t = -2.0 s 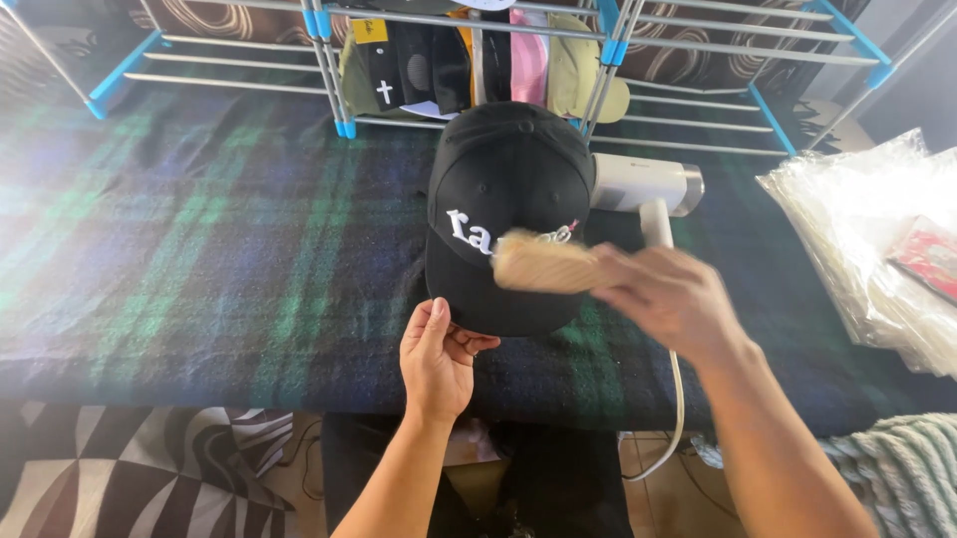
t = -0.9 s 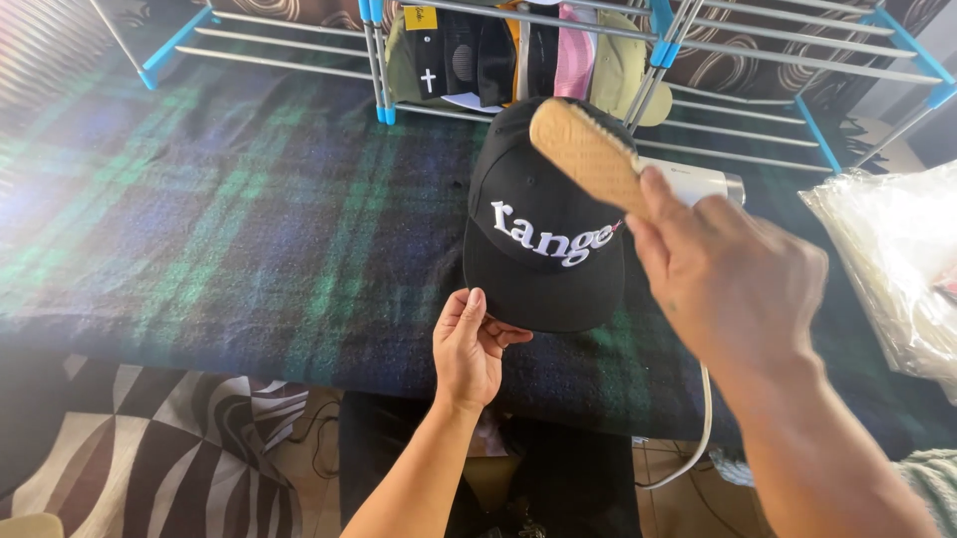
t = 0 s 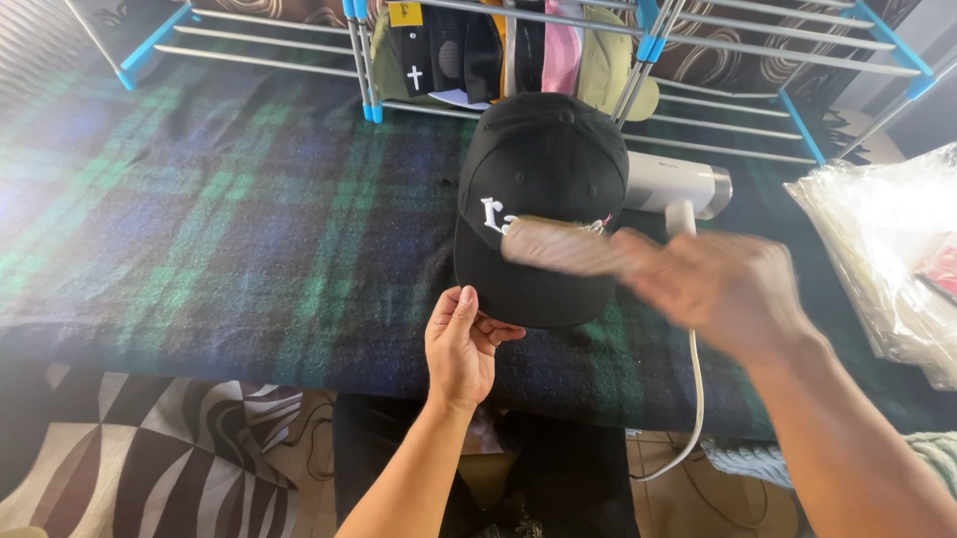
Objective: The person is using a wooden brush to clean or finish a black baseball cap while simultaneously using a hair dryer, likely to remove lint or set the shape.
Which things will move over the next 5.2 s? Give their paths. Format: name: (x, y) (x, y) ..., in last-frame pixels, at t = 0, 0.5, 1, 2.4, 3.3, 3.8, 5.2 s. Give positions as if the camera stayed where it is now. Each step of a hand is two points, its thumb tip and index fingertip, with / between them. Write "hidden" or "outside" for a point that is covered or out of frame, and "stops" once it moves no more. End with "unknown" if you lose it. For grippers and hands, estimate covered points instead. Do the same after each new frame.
wooden brush: (583, 251) (699, 162) (688, 110) (632, 227) (698, 255) (557, 139) (448, 130)
left hand: (467, 292)/(480, 298) (464, 294)/(477, 296) (464, 295)/(477, 297) (464, 291)/(476, 296) (459, 302)/(460, 296) (542, 184)/(527, 121) (440, 164)/(424, 127)
right hand: (637, 265)/(624, 241) (675, 236)/(673, 223) (705, 149)/(718, 136) (644, 240)/(628, 248) (708, 312)/(718, 276) (575, 339)/(588, 293) (623, 282)/(611, 278)

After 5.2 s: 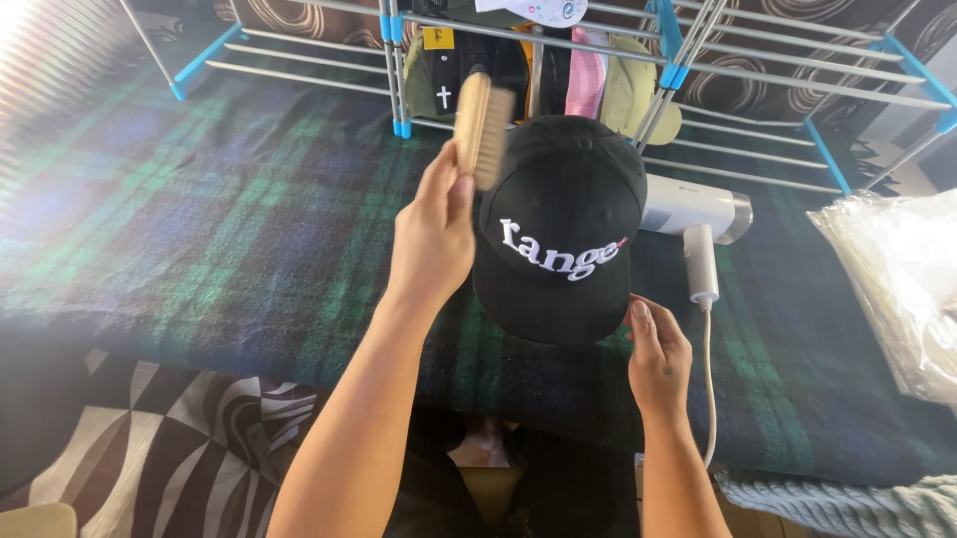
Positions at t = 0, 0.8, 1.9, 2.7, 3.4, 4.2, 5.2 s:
black baseball cap with white lettering: (559, 227) (560, 226) (563, 225) (564, 226) (597, 140) (606, 188) (567, 185)
wooden brush: (476, 149) (538, 313) (652, 155) (679, 284) (694, 320) stops
left hand: (466, 181)/(452, 146) (512, 359)/(515, 307) (551, 326)/(544, 289) (497, 309)/(463, 275) (511, 209)/(504, 187) unknown
right hand: (639, 304)/(628, 299) (630, 311)/(619, 309) (639, 224)/(656, 165) (678, 305)/(690, 288) (686, 244)/(673, 235) (691, 89)/(698, 67) (637, 125)/(630, 120)

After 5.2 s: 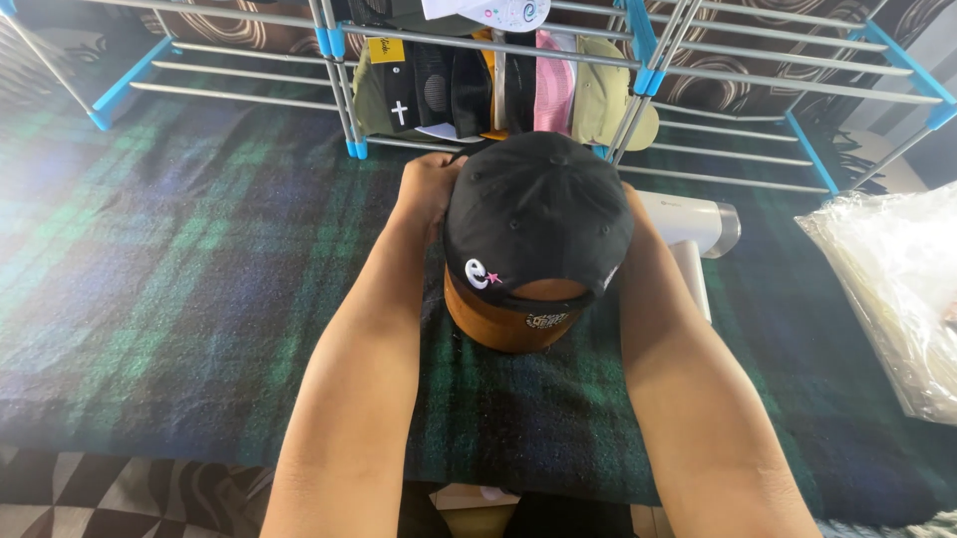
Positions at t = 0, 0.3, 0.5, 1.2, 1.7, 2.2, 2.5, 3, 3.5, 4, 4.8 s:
wooden brush: (687, 422) (687, 422) (687, 422) (687, 422) (661, 340) (663, 320) (645, 277) (570, 326) (597, 237) (456, 390) (353, 284)
left hand: (466, 161)/(465, 167) (445, 163)/(439, 168) (441, 203)/(427, 182) (475, 301)/(472, 284) (464, 309)/(465, 291) (441, 308)/(441, 283) (456, 313)/(453, 284) (453, 314)/(452, 280) (441, 311)/(444, 278) (351, 297)/(390, 272) (315, 310)/(350, 281)
right hand: (609, 148)/(600, 141) (608, 167)/(601, 163) (644, 184)/(632, 174) (595, 302)/(600, 289) (637, 326)/(646, 320) (663, 359)/(685, 327) (676, 316)/(698, 257) (607, 350)/(598, 324) (621, 283)/(624, 236) (534, 376)/(490, 339) (442, 273)/(447, 262)

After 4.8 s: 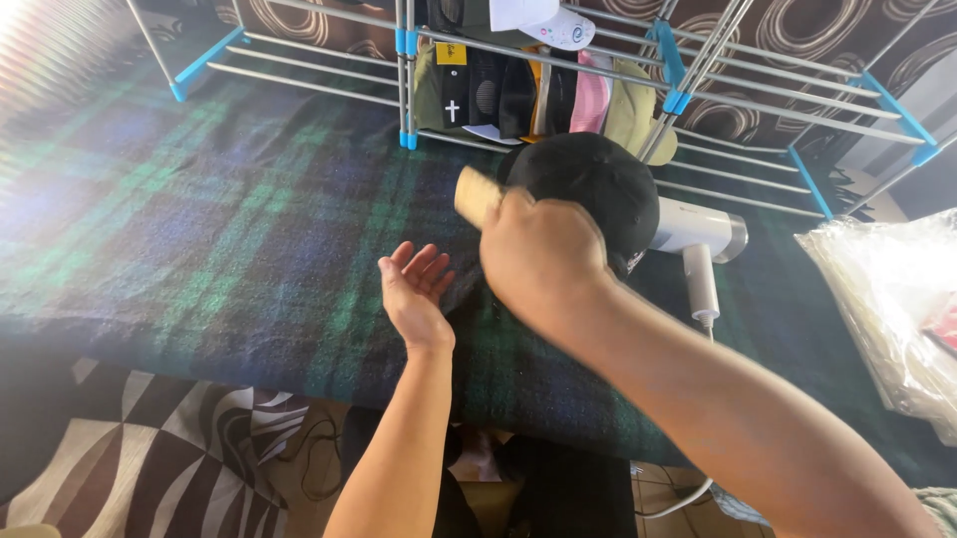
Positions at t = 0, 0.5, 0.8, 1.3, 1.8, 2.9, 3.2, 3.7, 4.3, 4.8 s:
wooden brush: (481, 202) (484, 294) (556, 123) (491, 240) (511, 276) (581, 118) (494, 273) (701, 244) (681, 278) (674, 286)
left hand: (382, 263)/(410, 244) (377, 260)/(408, 242) (419, 250)/(455, 234) (380, 259)/(390, 242) (385, 256)/(402, 239) (385, 260)/(399, 245) (382, 259)/(398, 244) (515, 272)/(496, 229) stops
right hand: (513, 227)/(514, 221) (526, 303)/(523, 302) (605, 157)/(593, 156) (541, 263)/(534, 257) (551, 303)/(538, 290) (610, 142)/(628, 161) (524, 297)/(519, 294) (696, 290)/(702, 256) (650, 326)/(672, 299) (656, 319)/(670, 294)

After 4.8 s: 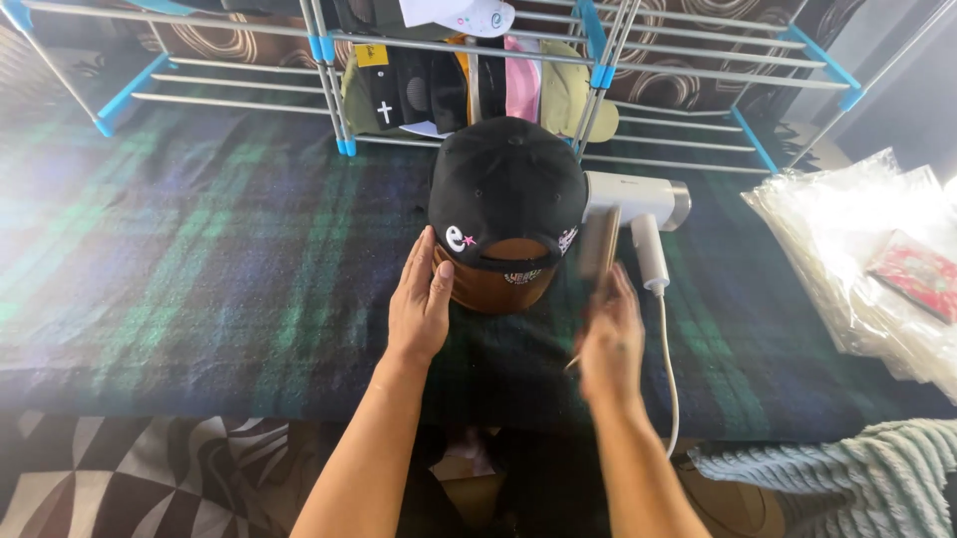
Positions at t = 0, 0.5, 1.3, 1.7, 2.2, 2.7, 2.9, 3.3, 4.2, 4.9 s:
wooden brush: (603, 262) (614, 175) (596, 252) (592, 278) (639, 187) (615, 153) (595, 219) (586, 258) (568, 212) (595, 157)
right hand: (593, 297)/(606, 270) (643, 201)/(630, 170) (606, 271)/(611, 246) (597, 303)/(606, 279) (637, 232)/(633, 220) (635, 182)/(629, 170) (608, 234)/(602, 223) (602, 254)/(597, 242) (580, 275)/(589, 237) (616, 164)/(606, 160)

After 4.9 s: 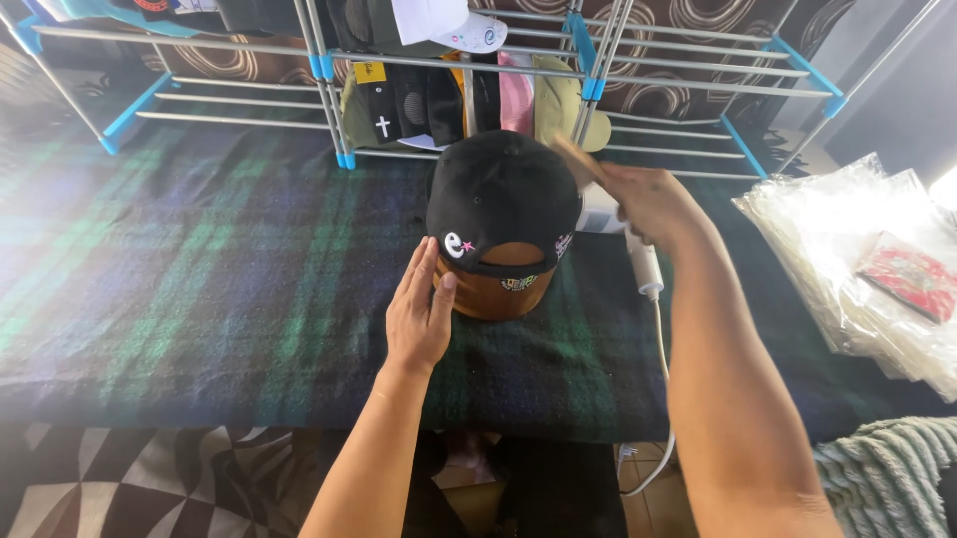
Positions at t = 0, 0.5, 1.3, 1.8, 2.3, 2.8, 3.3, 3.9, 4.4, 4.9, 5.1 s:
wooden brush: (586, 166) (598, 204) (614, 260) (538, 251) (587, 278) (602, 153) (607, 142) (593, 143) (612, 160) (627, 217) (583, 168)
left hand: (450, 279)/(434, 240) (448, 279)/(433, 244) (448, 280)/(431, 245) (446, 280)/(432, 246) (446, 279)/(431, 246) (447, 281)/(432, 247) (446, 280)/(432, 245) (446, 274)/(432, 247) (446, 212)/(425, 184) (443, 182)/(449, 172) (441, 192)/(459, 175)
right hand: (606, 172)/(597, 168) (622, 209)/(615, 199) (603, 305)/(615, 276) (568, 300)/(575, 267) (578, 310)/(595, 290) (619, 193)/(619, 163) (625, 180)/(619, 166) (614, 188)/(616, 162) (637, 214)/(638, 184) (641, 257)/(641, 232) (613, 208)/(607, 174)

